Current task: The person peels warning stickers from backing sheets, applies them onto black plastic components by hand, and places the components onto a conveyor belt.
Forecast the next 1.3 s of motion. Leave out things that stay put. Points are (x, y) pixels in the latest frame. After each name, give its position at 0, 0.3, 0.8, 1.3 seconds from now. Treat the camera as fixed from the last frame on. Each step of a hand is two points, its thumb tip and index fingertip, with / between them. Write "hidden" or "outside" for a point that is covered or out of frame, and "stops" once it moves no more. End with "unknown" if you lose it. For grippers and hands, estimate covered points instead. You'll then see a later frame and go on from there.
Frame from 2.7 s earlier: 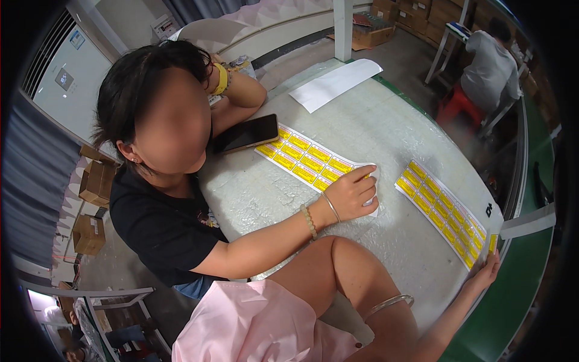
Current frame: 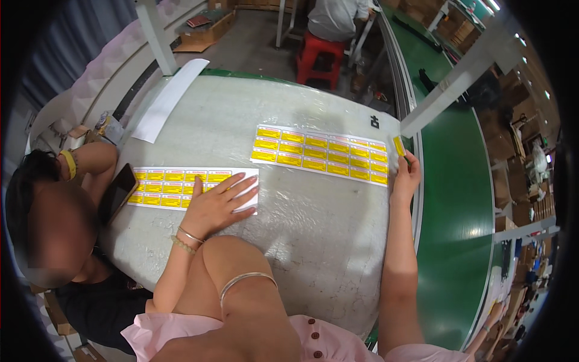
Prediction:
small yellow warning sticker: (399, 146) (402, 145) (409, 135) (463, 123)
left hand: outside (314, 323)/(322, 329) (389, 212)/(395, 199) (377, 211)/(382, 199)
right hand: (402, 158)/(404, 152) (399, 154)/(404, 149) (397, 147)/(411, 140) (438, 127)/(455, 125)

